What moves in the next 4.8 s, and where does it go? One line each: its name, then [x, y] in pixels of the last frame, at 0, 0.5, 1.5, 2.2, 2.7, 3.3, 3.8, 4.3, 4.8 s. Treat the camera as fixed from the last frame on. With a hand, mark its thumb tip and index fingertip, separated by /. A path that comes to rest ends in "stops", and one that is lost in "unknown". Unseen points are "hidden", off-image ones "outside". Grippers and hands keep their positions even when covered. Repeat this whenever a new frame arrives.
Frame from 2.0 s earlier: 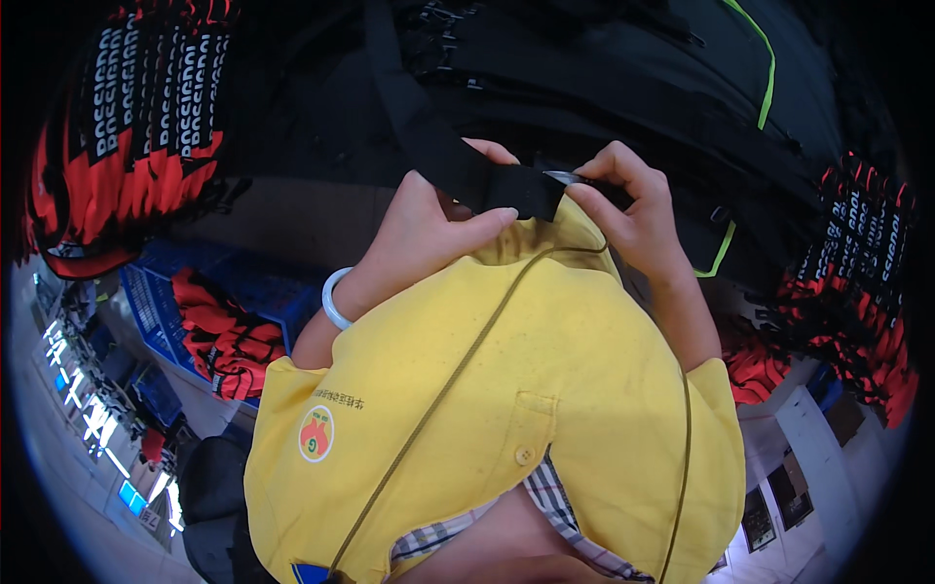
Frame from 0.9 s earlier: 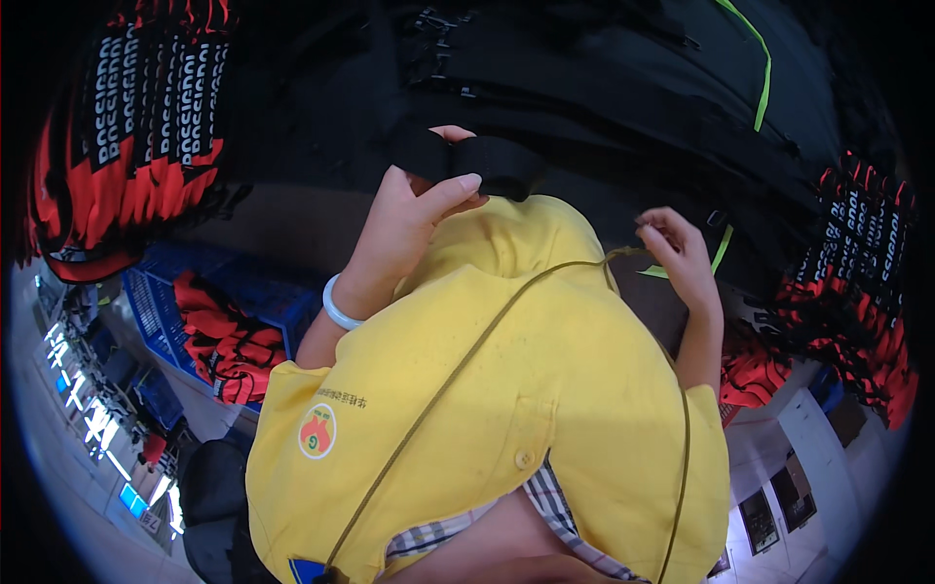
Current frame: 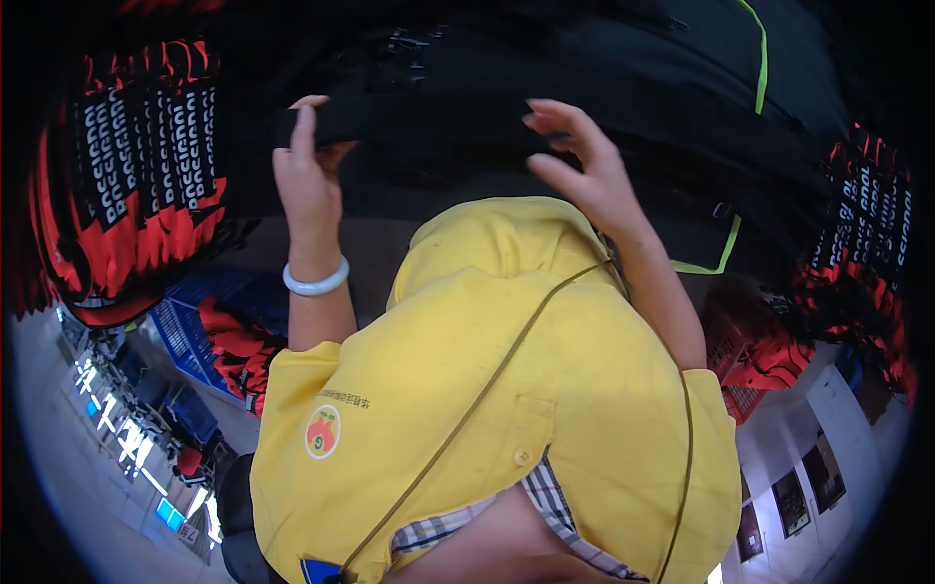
small metal thread snips: hidden hidden hidden [577, 186] [577, 186] [596, 219] [605, 235] [621, 206] [559, 156]
black webbing strap: [438, 121] [499, 123] [583, 142] [619, 141] hidden hidden hidden hidden hidden
black webbing strap: hidden hidden hidden hidden outside [498, 91] [477, 132] [460, 145] [467, 172]
left hand: [306, 111]/[327, 99] [236, 141]/[235, 125] [302, 107]/[309, 112] [372, 115]/[353, 116] [448, 82]/[455, 71] [511, 121]/[492, 74] [511, 156]/[491, 103] [499, 165]/[479, 111] [512, 179]/[497, 122]
right hand: [537, 154]/[538, 111] [714, 203]/[703, 175] [826, 270]/[824, 254] [735, 22]/[732, 13] outside [582, 176]/[591, 159] [599, 237]/[604, 236] [620, 217]/[613, 202] [542, 171]/[563, 159]

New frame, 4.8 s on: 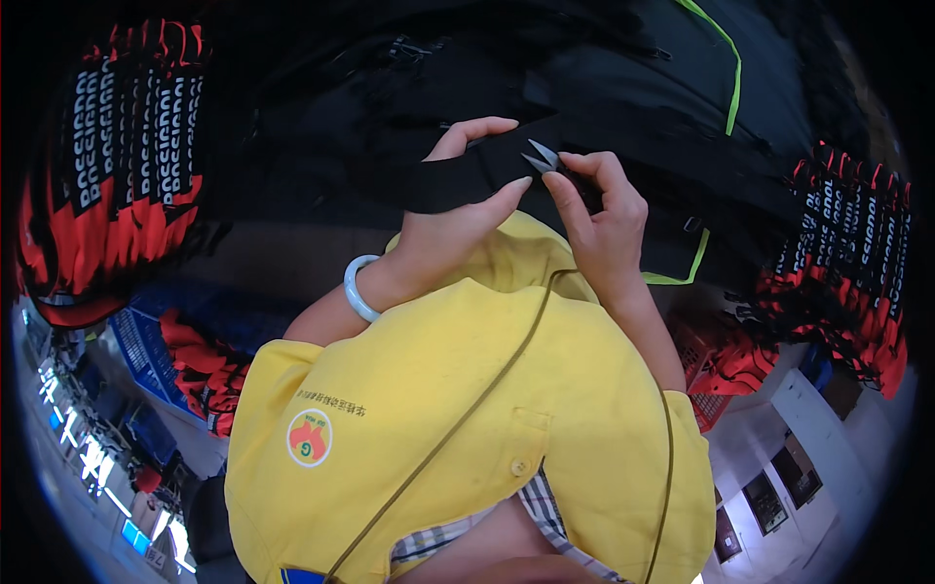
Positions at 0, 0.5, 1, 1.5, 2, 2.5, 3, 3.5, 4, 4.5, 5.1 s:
small metal thread snips: [558, 165] [554, 165] [554, 169] [593, 180] [582, 197] [573, 211] stops
black webbing strap: [482, 172] [479, 174] [480, 175] [480, 168] [523, 170] [513, 153] [547, 158] [614, 153] hidden hidden hidden
black webbing strap: hidden hidden hidden hidden hidden hidden hidden hidden outside [564, 97] [546, 137]
left hand: [525, 182]/[514, 126] [528, 187]/[514, 132] [527, 186]/[511, 130] [529, 188]/[514, 134] [564, 154]/[592, 140] [291, 133]/[307, 99] [311, 126]/[338, 102] [368, 99]/[368, 103] [380, 96]/[377, 83] [518, 49]/[559, 48] [225, 122]/[223, 118]
right hand: [550, 176]/[569, 166] [544, 173]/[569, 166] [551, 176]/[569, 165] [591, 191]/[600, 185] [666, 173]/[632, 141] [748, 230]/[740, 214] [767, 249]/[766, 236] [812, 206]/[809, 219] outside [599, 126]/[586, 137] [799, 237]/[800, 236]

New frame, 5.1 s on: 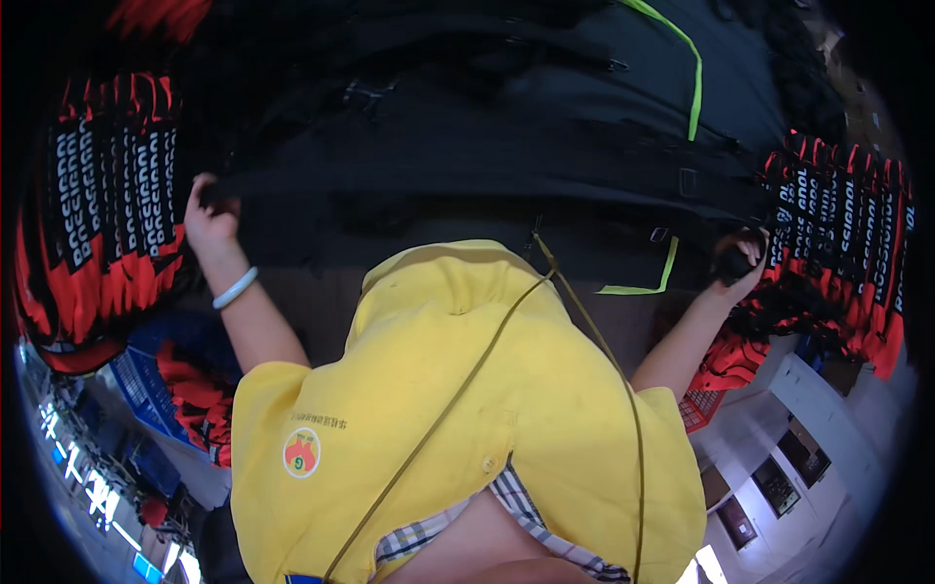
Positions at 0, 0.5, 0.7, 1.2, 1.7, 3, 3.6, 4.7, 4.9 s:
black webbing strap: [482, 182] [543, 154] [537, 156] hidden hidden hidden hidden hidden hidden
black webbing strap: hidden hidden hidden outside [429, 48] [488, 197] [575, 166] hidden hidden
black webbing strap: hidden hidden hidden hidden hidden hidden hidden [477, 150] [463, 168]
left hand: [196, 183]/[193, 181] [264, 159]/[283, 159] [285, 161]/[291, 161] [289, 177]/[286, 169] [370, 119]/[395, 110] [219, 178]/[227, 169] [320, 167]/[317, 170] [277, 95]/[302, 70] [241, 130]/[257, 107]
right hand: [764, 237]/[765, 235] [807, 235]/[794, 220] [764, 162]/[774, 177] outside [492, 55]/[490, 24] [787, 261]/[785, 254] [787, 174]/[786, 175] [597, 201]/[609, 174] [609, 216]/[614, 191]

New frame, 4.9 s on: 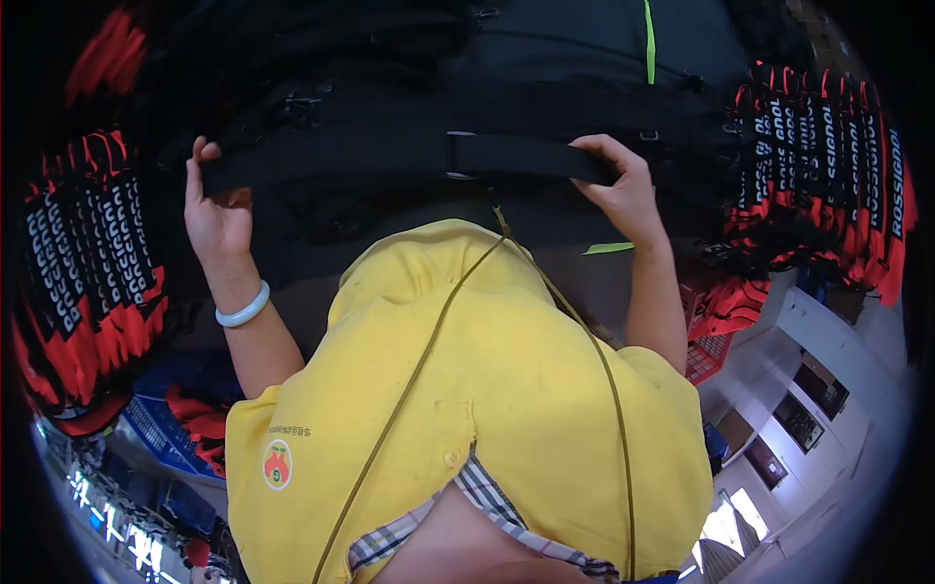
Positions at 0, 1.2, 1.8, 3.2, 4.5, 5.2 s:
black webbing strap: [416, 152] [477, 134] hidden hidden hidden hidden
black webbing strap: hidden hidden [330, 13] [327, 201] [510, 155] [510, 115]
left hand: [190, 162]/[200, 137] [247, 198]/[249, 203] [275, 130]/[289, 117] [185, 220]/[202, 241] [246, 192]/[249, 205] [407, 228]/[406, 214]
right hand: [574, 175]/[575, 148] outside outside [384, 242]/[352, 177] [790, 181]/[780, 173] [739, 105]/[737, 100]

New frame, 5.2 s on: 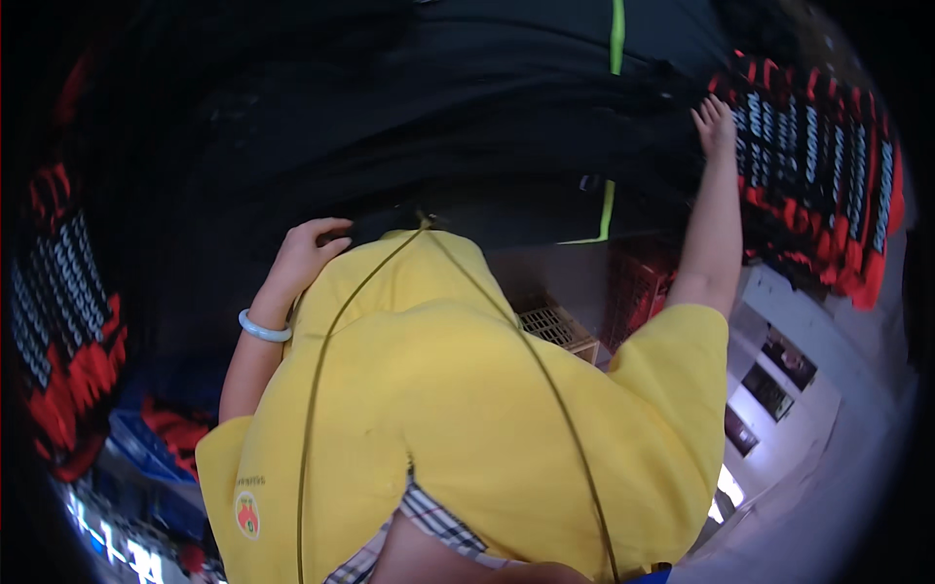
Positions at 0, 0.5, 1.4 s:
left hand: [345, 244]/[344, 227] [353, 255]/[349, 233] [253, 163]/[229, 152]
right hand: [715, 98]/[712, 91] [678, 100]/[696, 94] [626, 62]/[648, 55]

